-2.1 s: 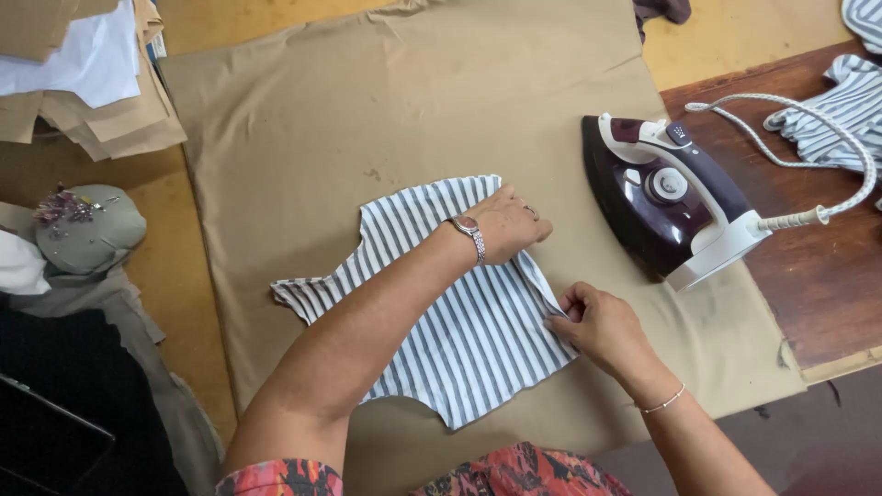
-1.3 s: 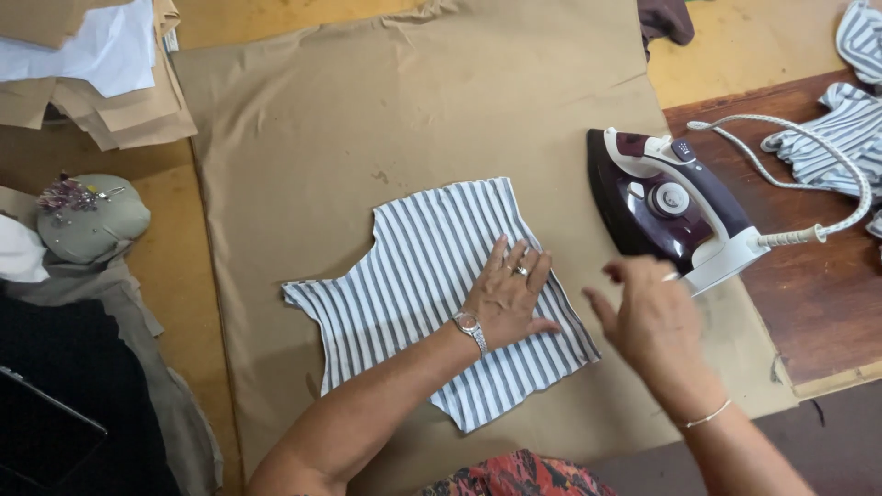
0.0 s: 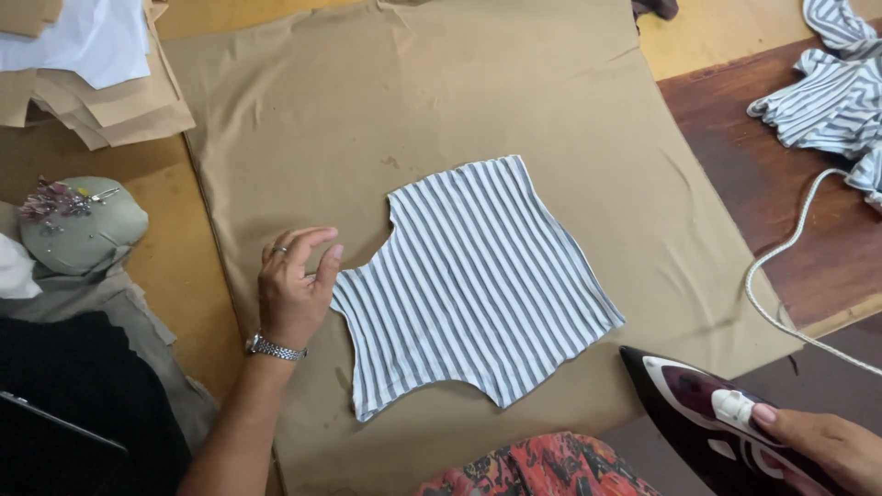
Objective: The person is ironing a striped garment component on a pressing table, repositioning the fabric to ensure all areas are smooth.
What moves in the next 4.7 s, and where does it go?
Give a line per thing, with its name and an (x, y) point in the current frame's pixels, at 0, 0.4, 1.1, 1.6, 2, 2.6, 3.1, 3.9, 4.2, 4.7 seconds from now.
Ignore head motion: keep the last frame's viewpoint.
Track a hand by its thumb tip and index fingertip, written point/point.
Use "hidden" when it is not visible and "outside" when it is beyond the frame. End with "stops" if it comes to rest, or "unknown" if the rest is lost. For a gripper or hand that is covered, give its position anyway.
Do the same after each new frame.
purple and white steam iron: (724, 430) (700, 420) (603, 321) (547, 214) (528, 251) (488, 203) (478, 215) (406, 314) (384, 374) (417, 394)
striped sleeveless bodice piece: (469, 282) (469, 286) (467, 284) (465, 296) (462, 296) (477, 289) (468, 294) (471, 314) (473, 303) (429, 281)
left hand: (336, 248)/(333, 237) (394, 210)/(390, 195) (514, 152)/(506, 148) (438, 200)/(423, 177) (412, 187)/(398, 188) (367, 207)/(374, 196) (336, 289)/(315, 283) (367, 405)/(342, 403) (366, 409)/(345, 413) (367, 425)/(357, 447)
right hand: (754, 410)/(721, 436) (711, 416)/(728, 453) (594, 298)/(621, 316) (531, 171)/(547, 195) (511, 239)/(530, 243) (468, 200)/(499, 178) (467, 217)/(486, 188) (368, 326)/(408, 293) (346, 395)/(387, 361) (406, 412)/(427, 384)

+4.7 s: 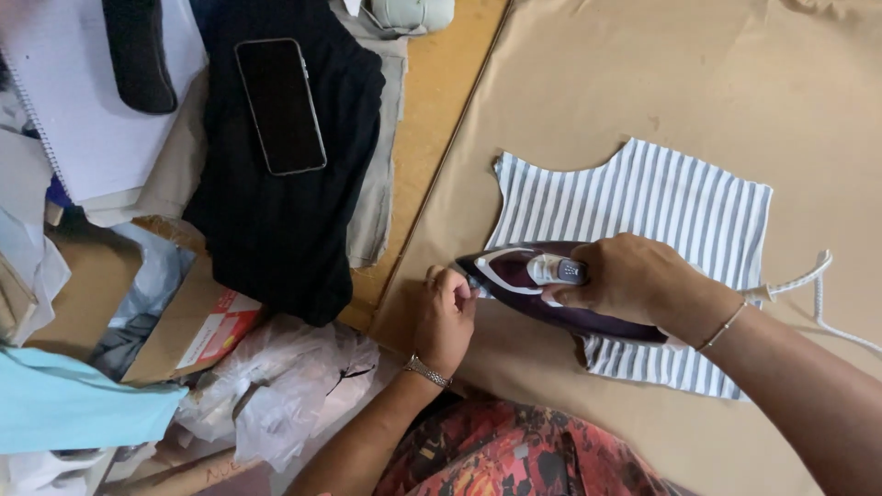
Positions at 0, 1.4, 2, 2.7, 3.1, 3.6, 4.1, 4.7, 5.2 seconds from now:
purple and white steam iron: (565, 292) (701, 360) (676, 361) (663, 343) (747, 362) (677, 251) (551, 198) (861, 368) outside
striped sleeveless bodice piece: (627, 227) (645, 264) (645, 264) (645, 264) (645, 264) (645, 264) (645, 264) (645, 264) (649, 257)
left hand: (475, 292)/(463, 297) (515, 346)/(505, 298) (512, 338)/(507, 301) (495, 277)/(510, 259) (492, 277)/(493, 254) (491, 269)/(493, 248) (493, 271)/(497, 252) (501, 294)/(511, 293) (501, 284)/(509, 281)
right hand: (557, 293)/(582, 291) (705, 372)/(752, 369) (686, 391)/(709, 361) (663, 339)/(703, 339) (752, 341)/(805, 376) (677, 248)/(697, 225) (537, 170)/(565, 164) outside (704, 388)/(704, 362)

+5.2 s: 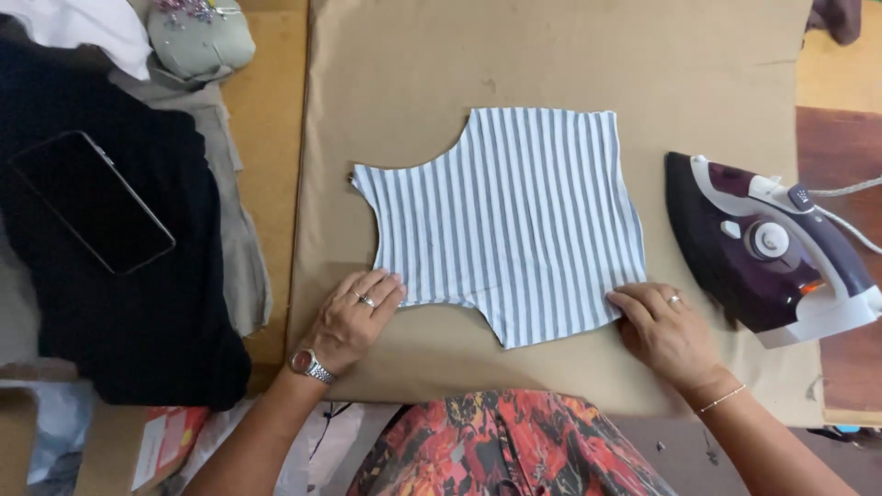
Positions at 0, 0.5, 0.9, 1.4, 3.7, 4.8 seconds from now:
purple and white steam iron: (765, 248) (765, 248) (765, 248) (765, 248) (718, 383) (594, 251)
striped sleeveless bodice piece: (510, 227) (509, 168) (496, 166) (508, 173) (485, 252) (485, 252)
left hand: (394, 298)/(402, 291) (368, 184)/(362, 168) (371, 181)/(367, 170) (430, 216)/(428, 219) (430, 308)/(424, 293) (459, 301)/(423, 255)
right hand: (620, 319)/(611, 296) (629, 113)/(636, 88) (606, 118)/(616, 83) (602, 212)/(603, 207) (715, 390)/(734, 392) (565, 219)/(611, 229)

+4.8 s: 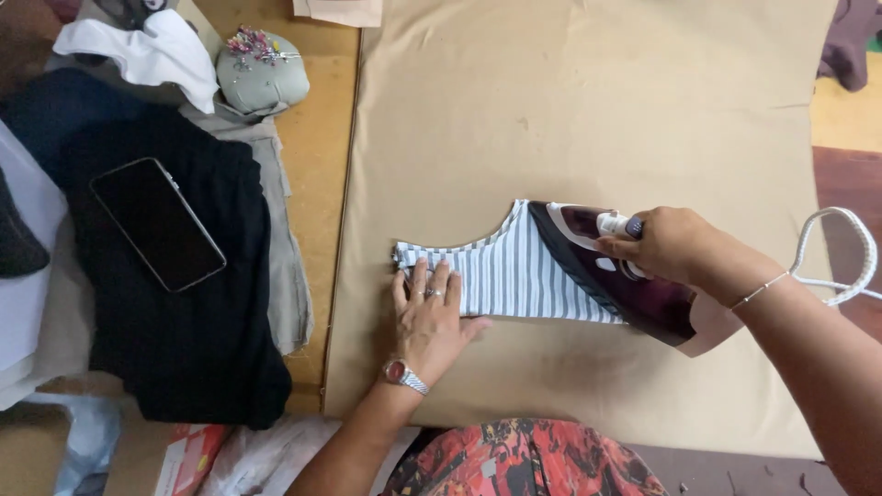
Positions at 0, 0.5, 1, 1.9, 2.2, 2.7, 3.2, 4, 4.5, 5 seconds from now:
purple and white steam iron: (627, 273) (641, 292) (542, 246) (671, 300) (718, 302) (782, 247) (782, 247) (782, 247) (763, 252) (738, 300)
striped sleeveless bodice piece: (524, 276) (524, 276) (524, 276) (524, 276) (524, 276) (556, 257) (555, 260) (563, 309) (552, 309) (552, 309)
left hand: (493, 321)/(457, 275) (520, 280)/(512, 241) (482, 292)/(458, 255) (477, 294)/(457, 255) (479, 296)/(457, 258) (484, 265)/(462, 236) (464, 280)/(455, 243) (482, 336)/(486, 295) (513, 410)/(520, 336) (413, 302)/(400, 292)
right hand: (597, 243)/(641, 253) (627, 294)/(635, 272) (518, 234)/(544, 224) (642, 268)/(685, 282) (696, 266)/(749, 289) (625, 236)/(623, 195) (659, 254)/(662, 239) (631, 342)/(629, 315) (746, 235)/(779, 218) (730, 286)/(747, 265)

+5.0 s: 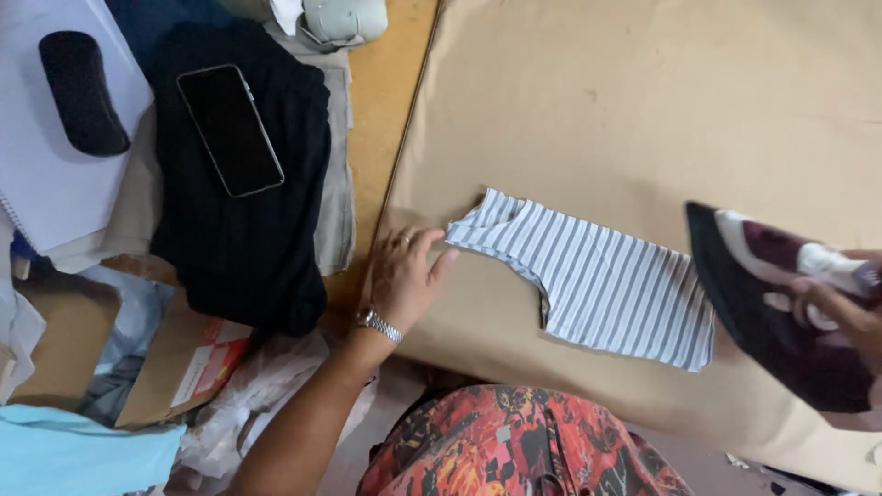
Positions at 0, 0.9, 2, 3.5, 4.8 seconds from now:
purple and white steam iron: (788, 310) (620, 328) (774, 369) outside outside
striped sleeveless bodice piece: (593, 282) (579, 261) (586, 291) (573, 265) (601, 283)
left hand: (458, 253)/(446, 242) (457, 235)/(452, 221) (454, 237)/(448, 224) (685, 291)/(679, 295) (637, 252)/(622, 240)
right hand: (781, 296)/(805, 277) (619, 329)/(632, 286) (781, 338)/(827, 349) (704, 316)/(703, 311) (633, 325)/(624, 331)

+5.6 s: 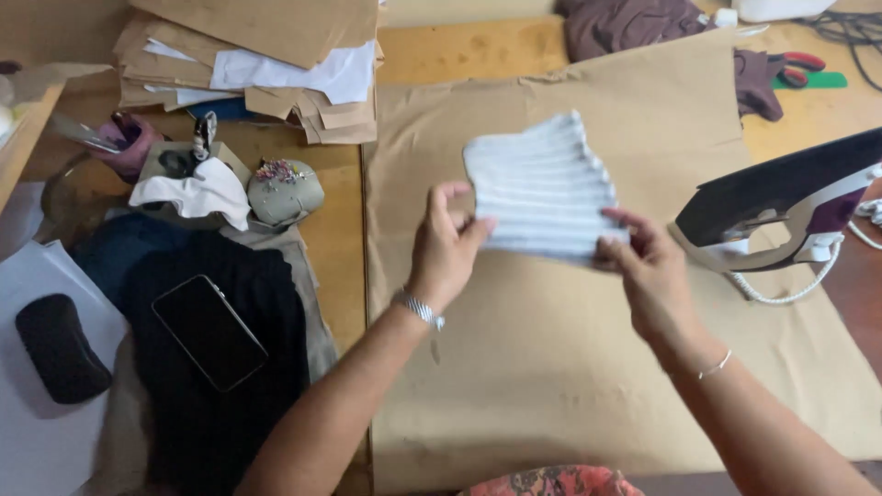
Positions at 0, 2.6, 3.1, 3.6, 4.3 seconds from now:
striped sleeveless bodice piece: (540, 190) hidden outside outside outside
left hand: (492, 226)/(469, 201) outside unknown

